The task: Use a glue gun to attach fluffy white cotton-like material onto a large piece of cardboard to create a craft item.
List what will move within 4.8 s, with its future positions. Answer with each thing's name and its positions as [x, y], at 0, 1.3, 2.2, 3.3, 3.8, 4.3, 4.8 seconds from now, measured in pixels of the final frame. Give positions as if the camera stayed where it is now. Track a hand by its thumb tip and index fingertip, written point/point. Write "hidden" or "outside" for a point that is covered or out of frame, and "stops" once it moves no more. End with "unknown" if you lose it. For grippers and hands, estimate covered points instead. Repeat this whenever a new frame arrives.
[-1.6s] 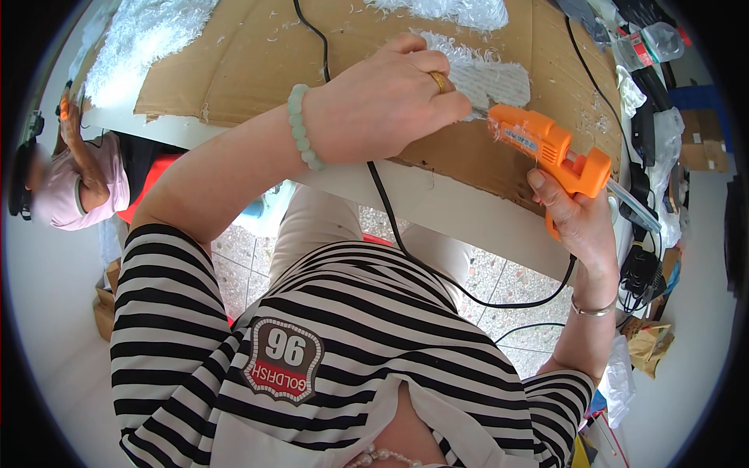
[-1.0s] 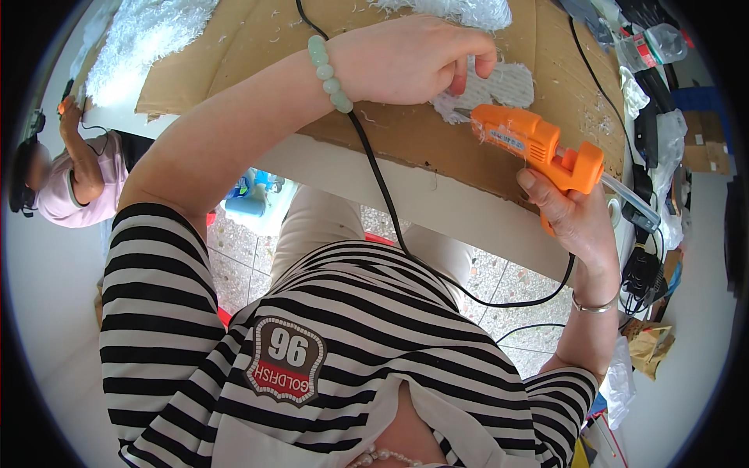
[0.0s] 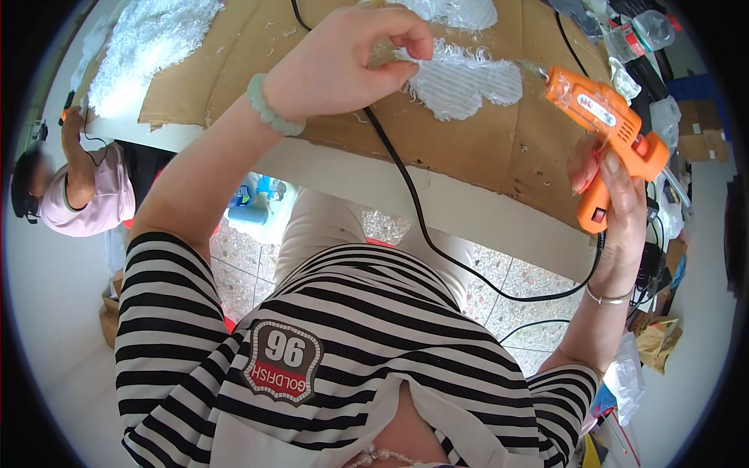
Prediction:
orange hot glue gun: [609, 121] [550, 59] [543, 61] [541, 55] [548, 57] [553, 63] [555, 61]
white fluffy wing-shaped fabric piece: [460, 82] [461, 80] [466, 76] [476, 72] [475, 74] [456, 75] [457, 69]
left hand: [401, 66]/[423, 58] [428, 105]/[434, 101] [437, 96]/[449, 88] [451, 93]/[454, 89] [442, 85]/[455, 90] [421, 27]/[431, 31] [423, 149]/[443, 124]
right hand: [607, 156]/[584, 149] [537, 54]/[512, 63] [529, 54]/[506, 65] [525, 53]/[500, 54] [530, 54]/[509, 66] [535, 56]/[512, 69] [540, 57]/[512, 68]

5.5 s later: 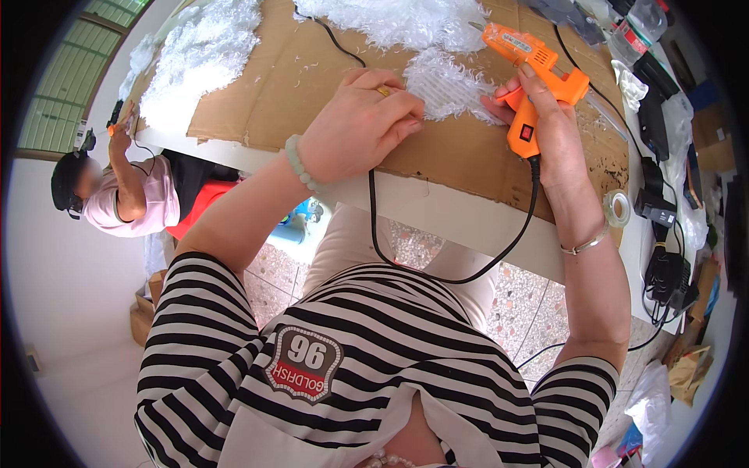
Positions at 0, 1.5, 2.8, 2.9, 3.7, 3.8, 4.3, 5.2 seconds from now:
orange hot glue gun: [538, 64] [549, 67] [497, 81] [498, 79] [537, 64] [556, 56] [574, 58] [586, 61]
left hand: [412, 116]/[415, 109] [422, 53]/[432, 38] [426, 54]/[436, 41] [425, 53]/[436, 41] [420, 55]/[434, 42] [419, 56]/[434, 46] [384, 37]/[411, 35] [381, 34]/[392, 23]
right hand: [525, 68]/[506, 81] [540, 85]/[526, 88] [481, 107]/[490, 107] [482, 107]/[491, 107] [530, 84]/[524, 95] [549, 74]/[536, 85] [568, 68]/[547, 64] [580, 60]/[561, 65]

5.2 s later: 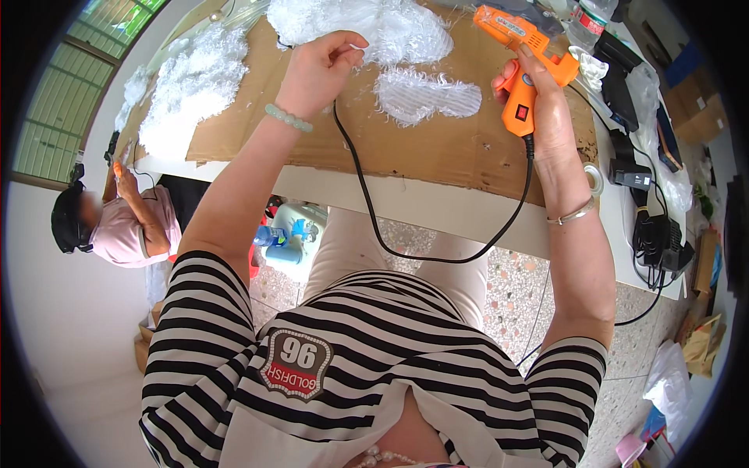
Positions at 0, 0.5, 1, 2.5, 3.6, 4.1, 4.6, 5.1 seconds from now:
orange hot glue gun: [531, 49] [531, 48] [574, 82] [532, 111] [538, 127] [530, 129] [522, 126] [514, 123]
white fluffy wing-shaped fabric piece: [424, 96] [424, 96] [435, 103] [461, 104] [462, 106] [460, 106] [457, 105] [445, 108]
left hand: [353, 56]/[362, 45] [371, 52]/[382, 45] [428, 71]/[441, 67] [441, 95]/[446, 93] [444, 101]/[449, 93] [437, 98]/[443, 91] [438, 102]/[448, 89] [435, 99]/[437, 88]
right hand: [525, 49]/[510, 58] [525, 49]/[509, 61] [576, 97]/[554, 110] [516, 125]/[524, 134] [522, 146]/[533, 154] [514, 150]/[522, 157] [505, 148]/[514, 154] [497, 146]/[508, 148]

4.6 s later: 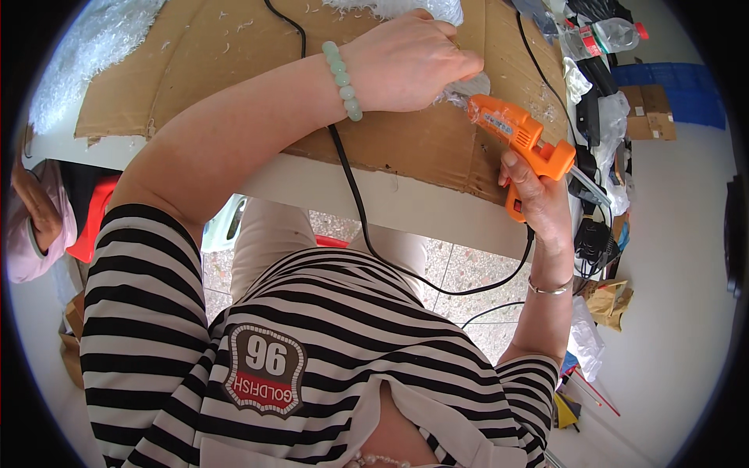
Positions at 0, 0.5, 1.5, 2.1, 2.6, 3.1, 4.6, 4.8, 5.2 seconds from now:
orange hot glue gun: [524, 135] [517, 128] [539, 136] [537, 123] [542, 129] [603, 130] [579, 92] [576, 90] [574, 87]
white fluffy wing-shaped fabric piece: [459, 89] [446, 89] [447, 88] [449, 88] [449, 87] [449, 80] [447, 67] [440, 62] [426, 56]
left hand: [440, 80]/[455, 68] [437, 75]/[447, 65] [435, 58]/[452, 65] [436, 65]/[445, 67] [432, 64]/[443, 67] [452, 83]/[456, 66] [467, 70]/[461, 58] [456, 76]/[450, 65] [426, 56]/[441, 38]
right hand: [506, 154]/[503, 154] [497, 150]/[498, 146] [520, 155]/[519, 150] [518, 141]/[520, 141] [527, 142]/[523, 146] [605, 135]/[582, 148] [580, 87]/[564, 73] [576, 83]/[561, 77] [575, 82]/[559, 74]

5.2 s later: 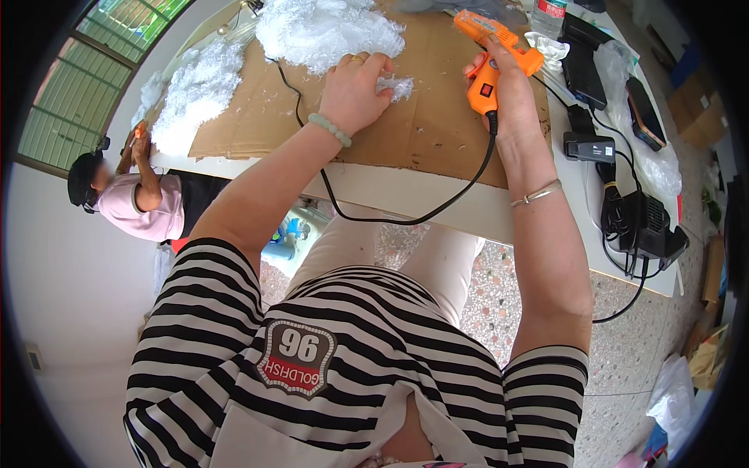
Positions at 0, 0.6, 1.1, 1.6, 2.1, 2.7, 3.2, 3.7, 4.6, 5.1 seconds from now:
orange hot glue gun: [500, 44] [507, 43] [507, 45] [508, 43] [509, 44] [510, 46] [515, 48] [515, 49] [511, 48] [506, 48]
white fluffy wing-shaped fabric piece: [389, 87] [390, 90] [391, 90] [390, 91] [393, 92] [376, 91] [366, 91] [376, 95] stops
left hand: [383, 86]/[386, 69] [378, 90]/[389, 88] [392, 85]/[389, 83] [391, 83]/[392, 79] [393, 81]/[397, 81] [363, 76]/[382, 72] [339, 52]/[348, 53] [348, 79]/[379, 69] [327, 68]/[355, 55] [332, 72]/[352, 67]

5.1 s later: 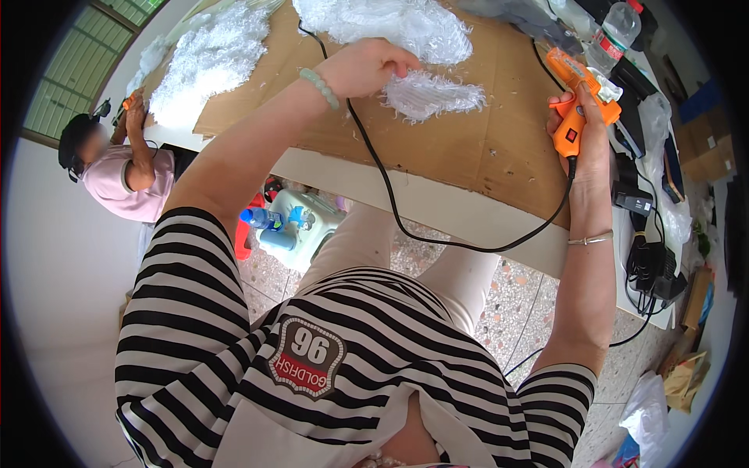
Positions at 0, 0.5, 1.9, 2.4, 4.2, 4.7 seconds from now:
white fluffy wing-shaped fabric piece: [429, 95] [417, 77] [447, 100] [450, 100] hidden hidden
left hand: [389, 60]/[412, 59] [376, 37]/[378, 17] [408, 90]/[425, 47] [422, 87]/[437, 60] [206, 35]/[209, 20] [405, 18]/[410, 12]
right hand: [583, 84]/[570, 86] [581, 84]/[568, 85] [580, 85]/[564, 83] [580, 78]/[565, 85] [578, 86]/[558, 98] [582, 87]/[560, 97]

